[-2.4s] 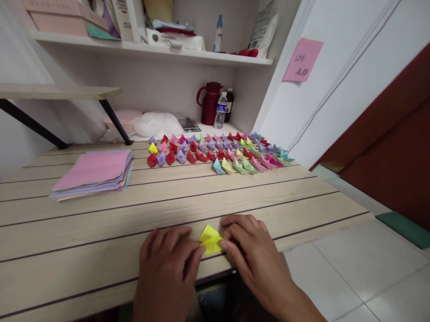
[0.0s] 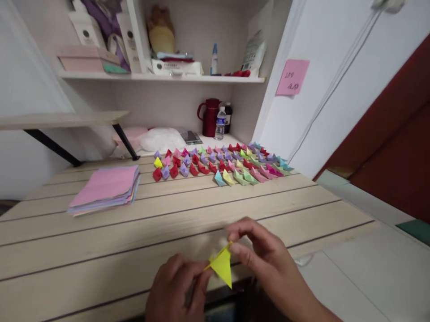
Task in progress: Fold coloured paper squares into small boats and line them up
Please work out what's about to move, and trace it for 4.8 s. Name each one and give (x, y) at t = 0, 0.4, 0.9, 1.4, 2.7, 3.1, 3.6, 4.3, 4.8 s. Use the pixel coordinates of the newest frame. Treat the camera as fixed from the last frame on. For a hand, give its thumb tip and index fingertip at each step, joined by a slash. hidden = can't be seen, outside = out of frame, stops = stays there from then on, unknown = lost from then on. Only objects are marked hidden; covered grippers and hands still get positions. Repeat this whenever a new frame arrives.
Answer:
yellow origami paper: (222, 266) (190, 190) (194, 190) (199, 196) (193, 207) (194, 210) (192, 209) (187, 201) (194, 202)
left hand: (203, 266)/(209, 269) (190, 193)/(190, 195) (194, 199)/(191, 204) (180, 192)/(188, 194) (192, 196)/(195, 198) (190, 197)/(194, 200) (198, 203)/(198, 199) (187, 199)/(185, 199) (184, 205)/(181, 194)
right hand: (233, 242)/(228, 234) (204, 176)/(194, 180) (193, 191)/(194, 199) (196, 187)/(200, 198) (190, 196)/(195, 205) (189, 197)/(194, 196) (195, 198)/(197, 195) (194, 207)/(188, 201) (200, 206)/(199, 204)

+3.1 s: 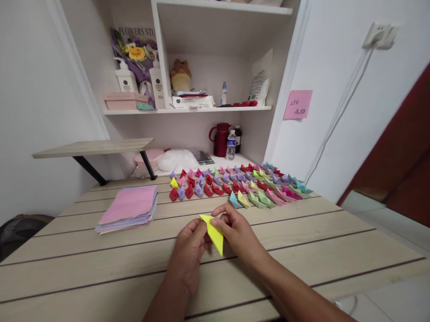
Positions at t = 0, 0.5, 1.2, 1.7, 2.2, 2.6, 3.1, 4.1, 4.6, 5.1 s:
yellow origami paper: (214, 233) (212, 233) (207, 223) (214, 225) (213, 227) (211, 224) (211, 229) (232, 280) (234, 282) (238, 279)
left hand: (212, 220)/(213, 223) (219, 226)/(218, 222) (207, 221)/(205, 222) (205, 228)/(202, 216) (200, 231)/(208, 224) (205, 230)/(210, 209) (202, 232)/(203, 212) (223, 287)/(224, 273) (225, 286)/(224, 273) (223, 283)/(231, 287)
right hand: (210, 220)/(213, 218) (215, 220)/(217, 217) (214, 230)/(208, 223) (220, 229)/(219, 227) (218, 232)/(218, 229) (219, 227)/(213, 225) (218, 229)/(213, 228) (244, 280)/(235, 278) (242, 277)/(240, 284) (250, 281)/(246, 280)

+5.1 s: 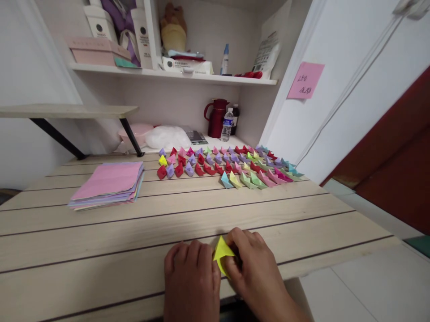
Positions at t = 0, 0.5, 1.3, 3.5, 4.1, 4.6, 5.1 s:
yellow origami paper: (222, 254) (226, 258) (232, 265) (227, 262) (229, 272) stops
left hand: (206, 258)/(215, 262) (210, 258)/(220, 254) (212, 259)/(225, 250) unknown
right hand: (233, 255)/(230, 255) (237, 261)/(224, 251) (244, 261)/(235, 255) (232, 290)/(222, 244) (242, 292)/(225, 261) (237, 266)/(235, 267) (230, 256)/(227, 246)

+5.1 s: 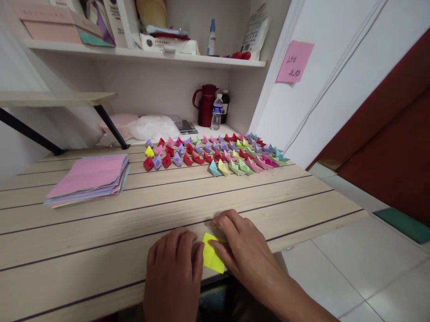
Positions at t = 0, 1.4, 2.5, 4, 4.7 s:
yellow origami paper: (213, 253) (218, 276) (212, 245) (205, 251) (205, 245)
right hand: (216, 241)/(212, 232) (237, 269)/(228, 267) (222, 265)/(208, 249) (223, 252)/(206, 243) (225, 268)/(212, 245)

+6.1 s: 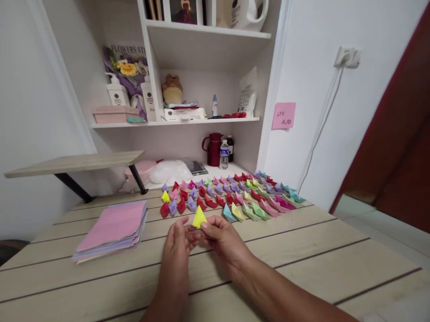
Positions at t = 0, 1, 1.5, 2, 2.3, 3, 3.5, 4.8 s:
yellow origami paper: (200, 218) (201, 228) (204, 231) (202, 231) (203, 231) (204, 230) (206, 233) (192, 223)
left hand: (183, 219)/(189, 219) (199, 221)/(201, 236) (202, 223)/(206, 239) (200, 222)/(202, 239) (202, 222)/(201, 240) (202, 223)/(198, 241) (202, 221)/(216, 225) (198, 225)/(197, 225)
right hand: (201, 223)/(206, 226) (212, 212)/(202, 216) (205, 222)/(199, 220) (205, 224)/(197, 219) (204, 226)/(199, 219) (206, 231)/(202, 212) (211, 234)/(208, 231) (195, 226)/(199, 235)

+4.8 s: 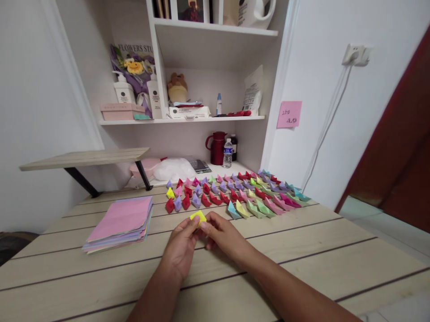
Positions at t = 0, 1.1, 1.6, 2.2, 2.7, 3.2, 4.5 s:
yellow origami paper: (198, 217) (201, 215) (203, 218) (202, 227) (205, 219) hidden (223, 223)
left hand: (204, 219)/(203, 220) (203, 216)/(202, 225) (205, 217)/(200, 221) (203, 214)/(201, 229) (192, 210)/(198, 219) (203, 215)/(205, 220) (218, 225)/(218, 235)
right hand: (201, 220)/(204, 229) (201, 219)/(204, 239) (201, 226)/(204, 220) (203, 221)/(210, 229) (204, 216)/(206, 222) unknown

